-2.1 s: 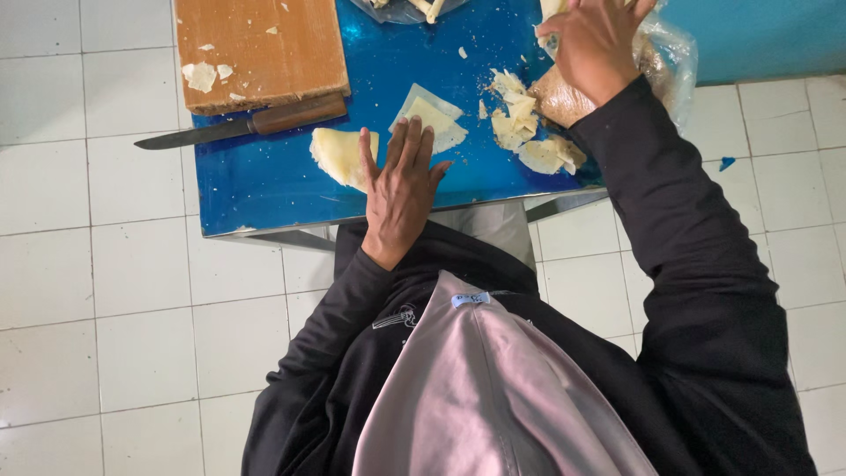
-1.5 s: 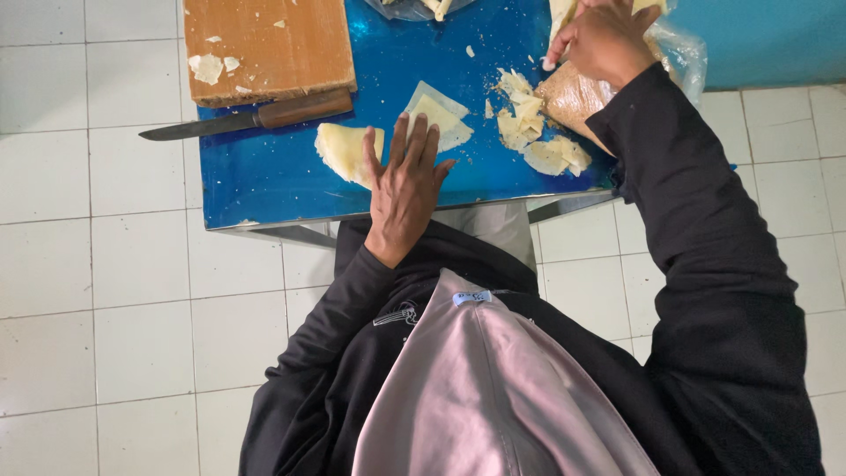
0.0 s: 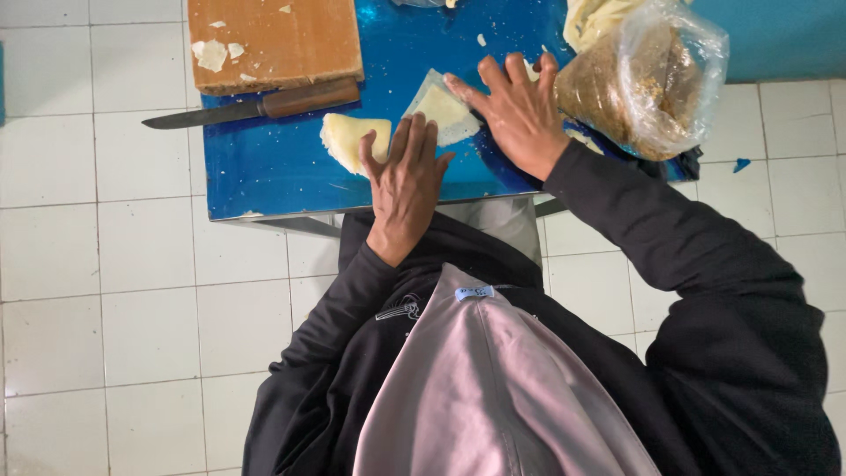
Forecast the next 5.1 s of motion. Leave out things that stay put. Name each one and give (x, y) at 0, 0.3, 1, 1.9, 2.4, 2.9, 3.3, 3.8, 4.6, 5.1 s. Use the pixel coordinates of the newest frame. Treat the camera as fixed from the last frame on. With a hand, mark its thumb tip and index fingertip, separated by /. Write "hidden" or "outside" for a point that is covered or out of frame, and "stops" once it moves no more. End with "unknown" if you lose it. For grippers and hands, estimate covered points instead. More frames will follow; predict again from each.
small thin pastry wrapper: (442, 108) (442, 108) (442, 108) (453, 112) (448, 136) (447, 123) (448, 121) (450, 120) (439, 121) (434, 138)
left hand: (446, 154)/(426, 122) (457, 171)/(438, 152) (440, 162)/(438, 155) (445, 150)/(439, 112) (430, 156)/(431, 129) (429, 150)/(438, 130) (425, 147)/(437, 130) (427, 144)/(441, 128) (435, 130)/(433, 128) (430, 142)/(428, 133)
right hand: (491, 94)/(449, 80) (710, 96)/(685, 97) (677, 136)/(677, 122) (476, 132)/(462, 126) (500, 151)/(483, 139) (472, 133)/(470, 131) (486, 137)/(472, 115) (476, 130)/(478, 124) (449, 123)/(459, 119) (443, 138)/(447, 125)

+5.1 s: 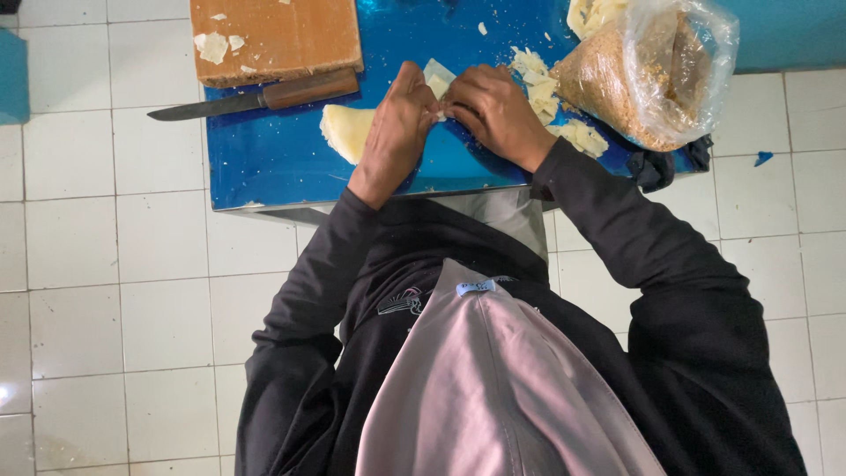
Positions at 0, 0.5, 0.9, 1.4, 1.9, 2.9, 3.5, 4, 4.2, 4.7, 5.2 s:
small thin pastry wrapper: (439, 112) (428, 107) (415, 97) (392, 76) hidden hidden hidden hidden hidden hidden hidden
left hand: (435, 116)/(433, 107) (421, 98)/(418, 99) (402, 117)/(395, 106) (384, 110)/(367, 100) (368, 100)/(359, 88) (382, 107)/(394, 80) (402, 100)/(409, 75) (412, 95)/(405, 51) (408, 94)/(397, 49) (414, 84)/(401, 40) (423, 106)/(419, 58)
right hand: (448, 113)/(452, 101) (436, 110)/(438, 99) (437, 113)/(424, 96) (421, 73)/(373, 18) (438, 5)/(425, 14) (456, 119)/(429, 79) (680, 38)/(657, 40) (667, 93)/(664, 81) (671, 87)/(670, 77) (441, 86)/(445, 81) (490, 82)/(443, 80)

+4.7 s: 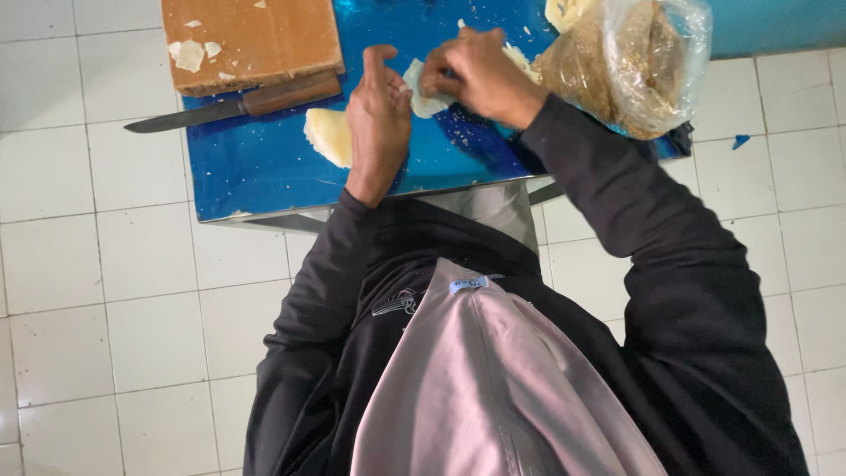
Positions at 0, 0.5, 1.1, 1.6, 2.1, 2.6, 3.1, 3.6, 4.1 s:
thin translucent pastry wrapper: (423, 90) (425, 88) (427, 87) (422, 90) (423, 83) (418, 91) (419, 83) (420, 78) (419, 67)
left hand: (405, 91)/(391, 50) (415, 112)/(409, 66) (420, 119)/(418, 84) (424, 123)/(418, 89) (414, 85)/(417, 83) (417, 101)/(410, 92) (413, 78)/(407, 78) (413, 76)/(409, 72) (348, 95)/(320, 80)
right hand: (431, 92)/(434, 86) (477, 86)/(433, 86) (456, 83)/(460, 84) (438, 103)/(435, 93) (437, 79)/(442, 78) (430, 97)/(432, 89) (426, 87)/(430, 83) (431, 81)/(430, 73) (446, 71)/(428, 58)

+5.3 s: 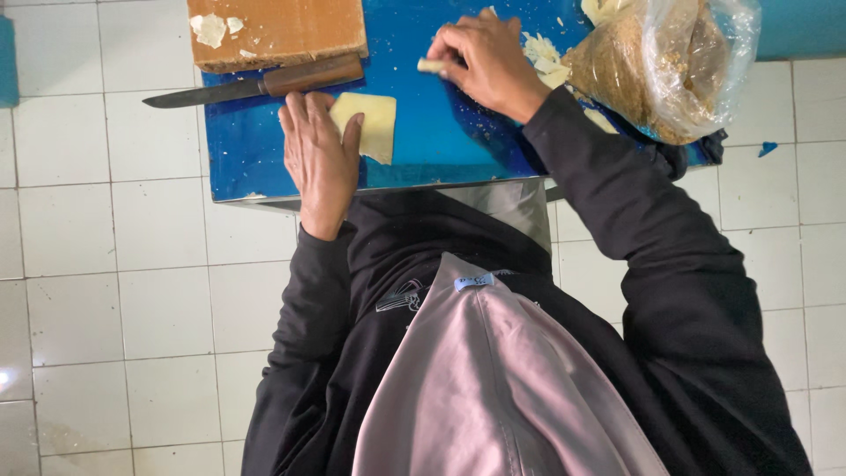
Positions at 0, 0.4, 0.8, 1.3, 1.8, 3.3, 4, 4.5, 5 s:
stack of pale yellow pastry wrappers: (364, 126) (356, 129) (405, 93) (421, 89) (385, 99) (409, 102) (400, 105) (367, 108) (373, 92)
thin translucent pastry wrapper: hidden hidden hidden hidden (471, 49) (443, 58) stops
small thin pastry wrapper: hidden hidden hidden hidden hidden hidden (439, 99) (454, 37) (438, 76)
left hand: (360, 119)/(330, 102) (361, 109)/(330, 94) (370, 94)/(382, 81) (419, 101)/(405, 84) (382, 98)/(368, 82) (416, 105)/(404, 92) (397, 106)/(394, 93) (349, 112)/(350, 92) (359, 100)/(357, 84)
right hand: (441, 66)/(441, 57) (413, 57)/(416, 44) (403, 99)/(410, 79) (437, 89)/(432, 88) (485, 35)/(483, 36) (436, 95)/(427, 101) (467, 78)/(455, 80) (465, 53)/(467, 53) (447, 101)/(443, 84)

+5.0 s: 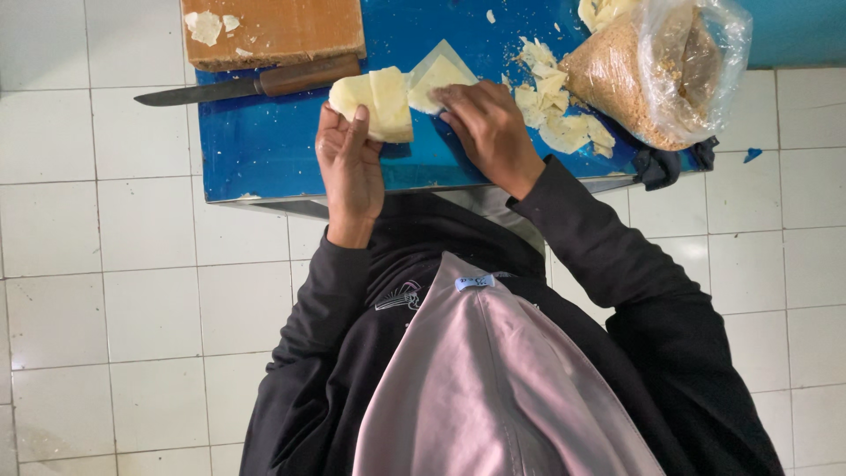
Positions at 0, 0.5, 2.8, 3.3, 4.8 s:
stack of pale yellow pastry wrappers: (374, 103) (396, 104) (322, 117) stops
left hand: (359, 109)/(357, 94) (395, 119)/(386, 110) (426, 85)/(410, 45) (423, 103)/(421, 78) (420, 100)/(420, 77)
right hand: (446, 111)/(442, 95) (426, 106)/(430, 99) unknown

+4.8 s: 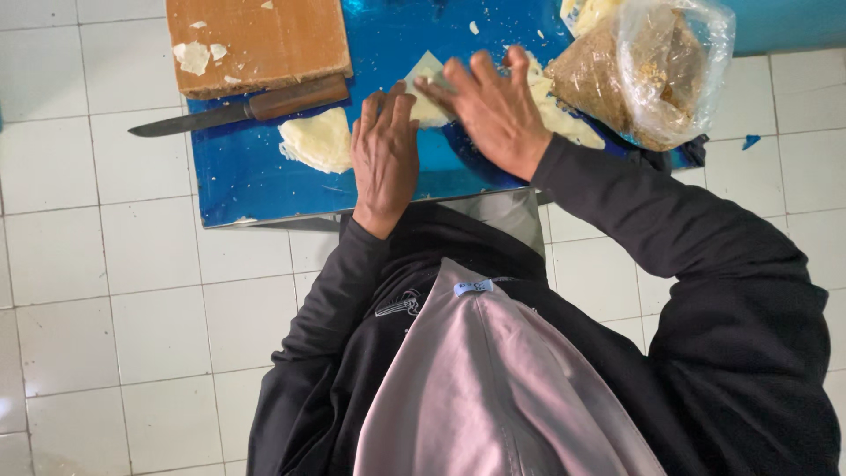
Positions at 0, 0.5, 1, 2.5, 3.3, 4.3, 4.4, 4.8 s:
clear plastic bag of brown filling: (644, 73) (644, 73) (719, 39) (652, 80) stops
left hand: (413, 124)/(411, 103) (421, 124)/(418, 106) (448, 110)/(448, 90) (425, 122)/(420, 115) (431, 135)/(424, 100) (424, 118)/(429, 111) stops

